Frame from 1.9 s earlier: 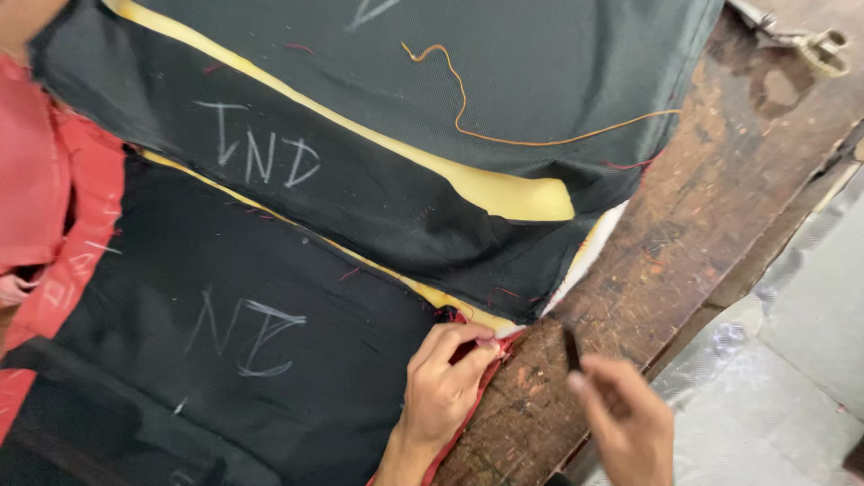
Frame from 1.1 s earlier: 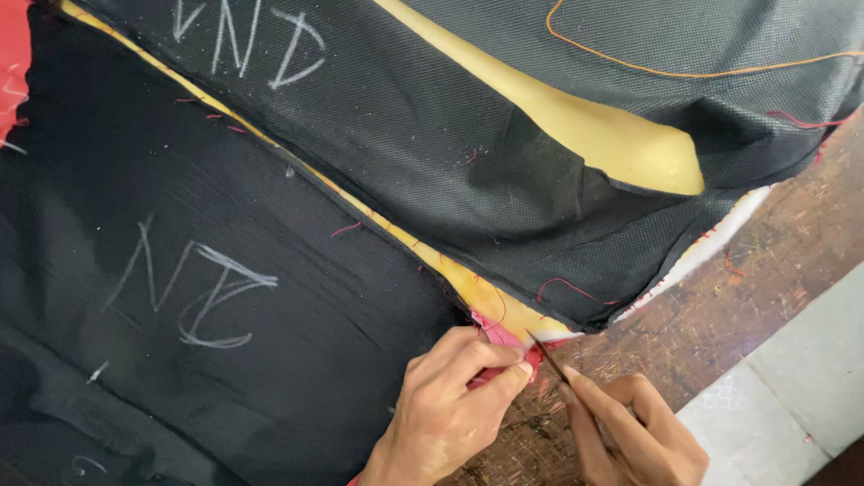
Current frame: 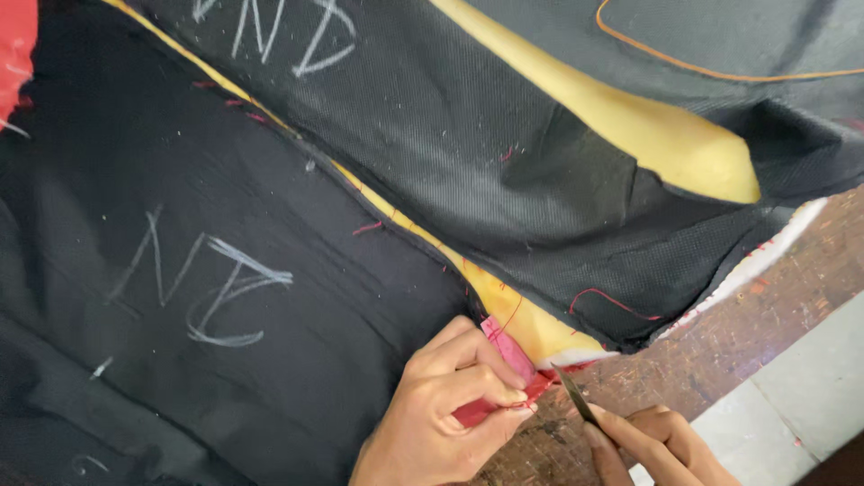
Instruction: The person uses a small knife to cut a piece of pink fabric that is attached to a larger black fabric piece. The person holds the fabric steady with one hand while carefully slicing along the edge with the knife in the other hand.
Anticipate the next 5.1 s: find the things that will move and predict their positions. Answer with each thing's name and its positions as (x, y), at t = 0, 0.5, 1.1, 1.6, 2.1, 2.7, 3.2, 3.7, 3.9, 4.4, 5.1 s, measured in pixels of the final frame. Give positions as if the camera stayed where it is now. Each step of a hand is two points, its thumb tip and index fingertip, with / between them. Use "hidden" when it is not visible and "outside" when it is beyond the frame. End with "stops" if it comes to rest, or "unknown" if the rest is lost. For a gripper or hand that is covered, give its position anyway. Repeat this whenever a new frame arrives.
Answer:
small knife blade: (576, 398) (566, 383) (583, 399) (573, 387) (587, 407) (585, 410) (552, 392) (551, 392) (566, 402) (539, 402) (544, 403)
pink and red fabric piece: (510, 362) (521, 368) (520, 371) (518, 373) (511, 379) (503, 367) (483, 366) (485, 376) (476, 371) stops
left hand: (531, 412)/(510, 402) (528, 418)/(521, 410) (511, 420)/(508, 409) (503, 424)/(498, 414) (495, 436)/(490, 420) (531, 425)/(542, 395) (522, 411)/(518, 401) (518, 407)/(501, 404) (517, 407)/(500, 406) (509, 413)/(490, 423) (507, 422)/(489, 426)
right hand: (595, 418)/(603, 399) (588, 404)/(596, 384) (602, 422)/(605, 393) (590, 406)/(600, 390) (608, 434)/(613, 415) (599, 435)/(609, 414) (571, 408)/(577, 389) (573, 403)/(577, 388) (590, 422)/(591, 404) (563, 413)/(560, 396) (575, 423)/(568, 406)

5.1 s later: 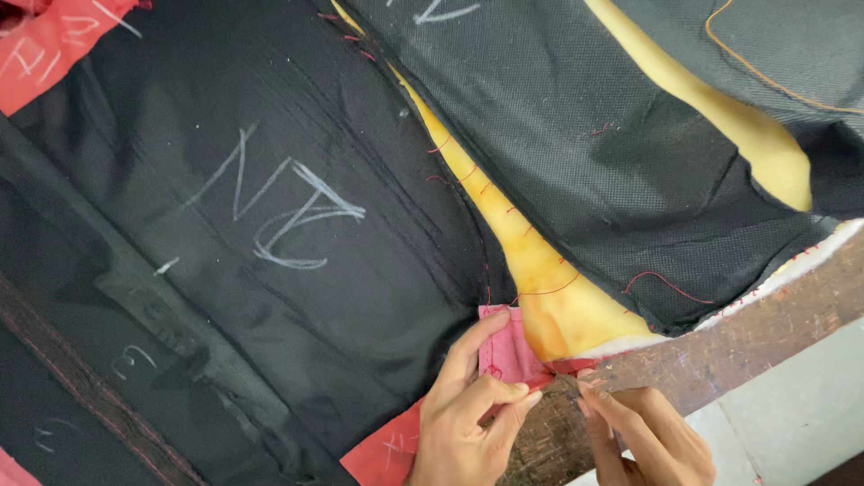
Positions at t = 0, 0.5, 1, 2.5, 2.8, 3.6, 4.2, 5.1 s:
small knife blade: (567, 385) (586, 384) (650, 415) (577, 389) (573, 392) (568, 394) (589, 411) (595, 412)
pink and red fabric piece: (510, 350) (519, 348) (569, 345) (506, 357) (506, 358) (496, 356) (492, 356) (515, 338)
left hand: (537, 396)/(520, 397) (542, 390)/(536, 384) (600, 387)/(545, 379) (533, 391)/(547, 398) (533, 393)/(548, 403) (516, 394)/(534, 407) (504, 397)/(523, 415) (552, 393)/(564, 361)
right hand: (593, 407)/(594, 388) (598, 396)/(611, 381) (650, 435)/(664, 423) (595, 403)/(602, 389) (589, 403)/(595, 386) (581, 405)/(589, 389) (606, 428)/(614, 414) (603, 432)/(613, 416)

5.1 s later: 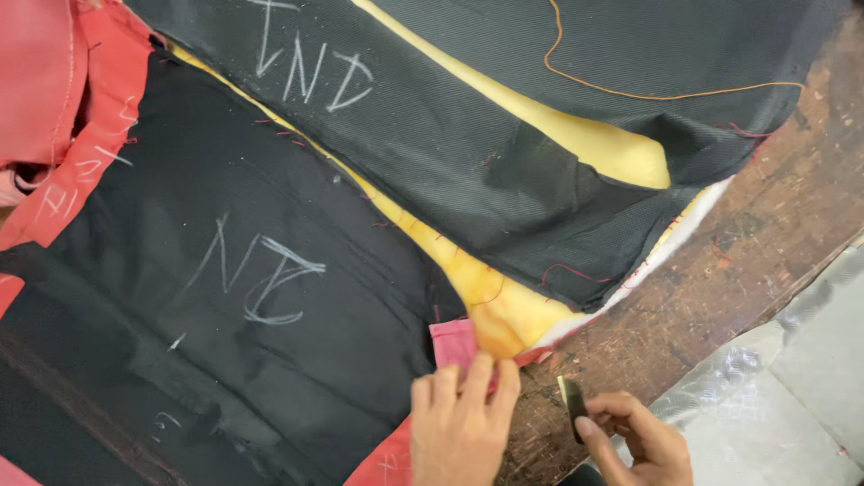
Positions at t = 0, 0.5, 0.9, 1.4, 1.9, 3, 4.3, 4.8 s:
small knife blade: (572, 406) (528, 377) (520, 371) (528, 383) (517, 382) (517, 401) (506, 405) (498, 399)
pink and red fabric piece: (456, 347) (458, 361) (467, 359) (460, 362) (458, 364) (448, 370) (443, 375) (441, 374)
left hand: (497, 390)/(501, 360) (497, 385)/(484, 384) (495, 388)/(481, 388) (490, 393)/(469, 390) (487, 393)/(467, 398) (488, 415)/(452, 401) (474, 427)/(440, 411) (468, 428)/(438, 410)
right hand: (584, 425)/(588, 407) (541, 396)/(541, 375) (544, 390)/(537, 365) (548, 399)/(541, 379) (538, 397)/(531, 377) (533, 417)/(533, 399) (526, 426)/(524, 406) (517, 419)/(516, 399)

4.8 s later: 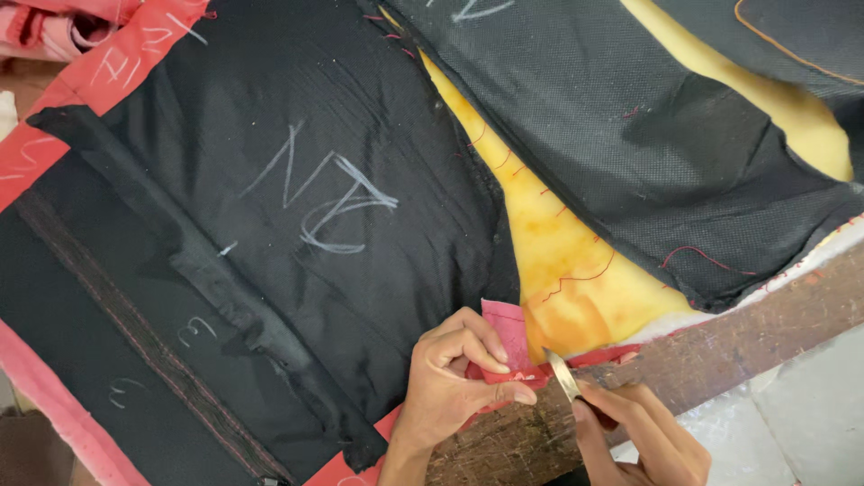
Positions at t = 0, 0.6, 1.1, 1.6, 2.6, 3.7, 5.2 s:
small knife blade: (564, 378) (568, 399) (559, 411) (548, 397) (603, 410) (539, 395) (518, 405)
pink and red fabric piece: (506, 340) (504, 341) (498, 342) (497, 342) (529, 326) (491, 347) (464, 340)
left hand: (529, 401)/(498, 376) (521, 403)/(491, 378) (512, 401)/(478, 380) (508, 401)/(473, 378) (568, 365)/(527, 376) (508, 392)/(513, 395) (473, 379)/(478, 399)
right hand: (581, 402)/(587, 381) (588, 429)/(593, 406) (581, 431)/(583, 408) (569, 428)/(574, 407) (612, 429)/(616, 419) (547, 417)/(558, 404) (536, 433)/(544, 425)

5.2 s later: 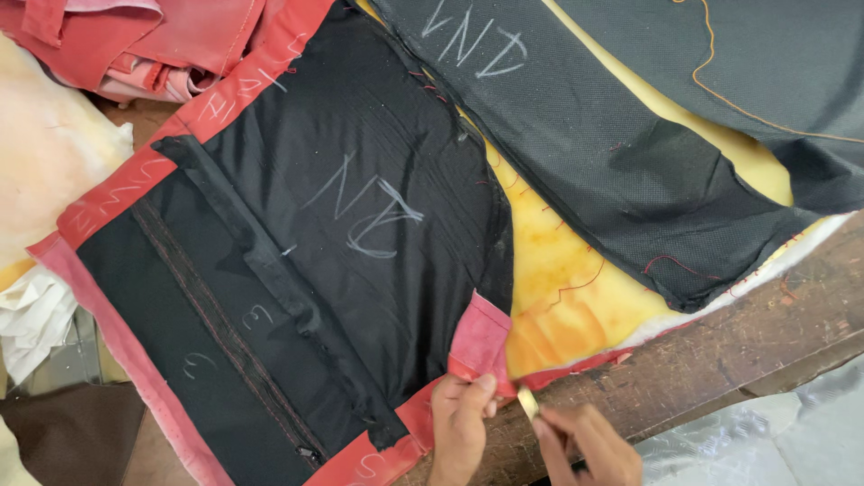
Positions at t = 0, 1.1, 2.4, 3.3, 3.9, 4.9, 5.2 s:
small knife blade: (528, 402) (572, 413) (577, 396) (531, 402) (531, 398) (527, 411) (524, 414)
pink and red fabric piece: (481, 342) (497, 336) (486, 345) (482, 342) (484, 339) (473, 323) (471, 320)
left hand: (488, 376)/(492, 395) (513, 370)/(515, 379) (521, 407)/(510, 411) (510, 397)/(507, 412) (512, 393)/(507, 410) (491, 368)/(495, 399) (486, 361)/(492, 391)
right hand: (545, 428)/(552, 419) (567, 406)/(563, 396) (591, 431)/(591, 414) (538, 427)/(542, 412) (535, 427)/(541, 414) (531, 436)/(541, 424) (532, 436)/(541, 419)

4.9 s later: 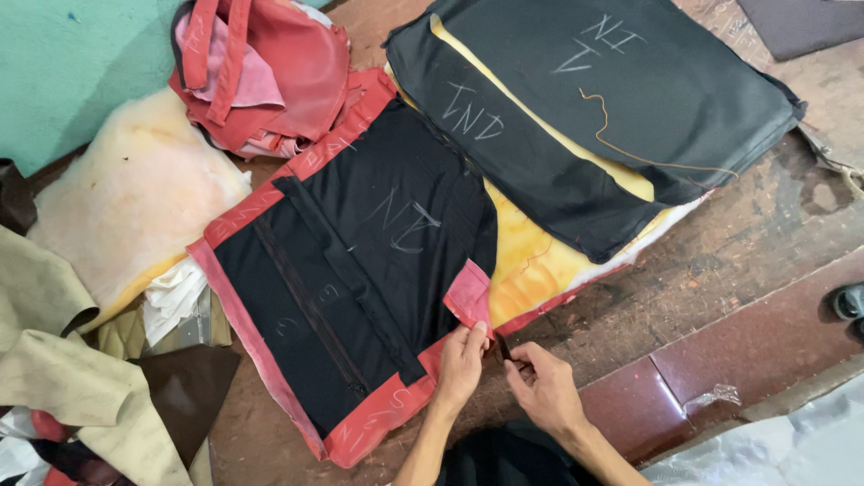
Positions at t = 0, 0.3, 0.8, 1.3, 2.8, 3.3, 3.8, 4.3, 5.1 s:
small knife blade: (504, 348) (500, 345) (497, 351) (496, 349) (486, 345) (517, 356) (539, 357) (544, 349) (524, 343)
pink and red fabric piece: (468, 294) (468, 296) (461, 291) (465, 299) (457, 299) (473, 300) (486, 298) (490, 295) (495, 302)
left hand: (480, 323)/(484, 349) (478, 324)/(482, 347) (467, 320)/(474, 339) (472, 329)/(477, 349) (457, 325)/(463, 343) (486, 330)/(489, 344) (510, 339)/(492, 333) (508, 334)/(502, 330) (511, 339)/(516, 342)
right hand: (507, 365)/(513, 358) (506, 359)/(512, 349) (502, 366)/(508, 359) (499, 366)/(506, 359) (490, 361)/(497, 356) (523, 373)/(526, 365) (544, 370)/(548, 360) (547, 363)/(550, 355) (526, 355)/(532, 347)

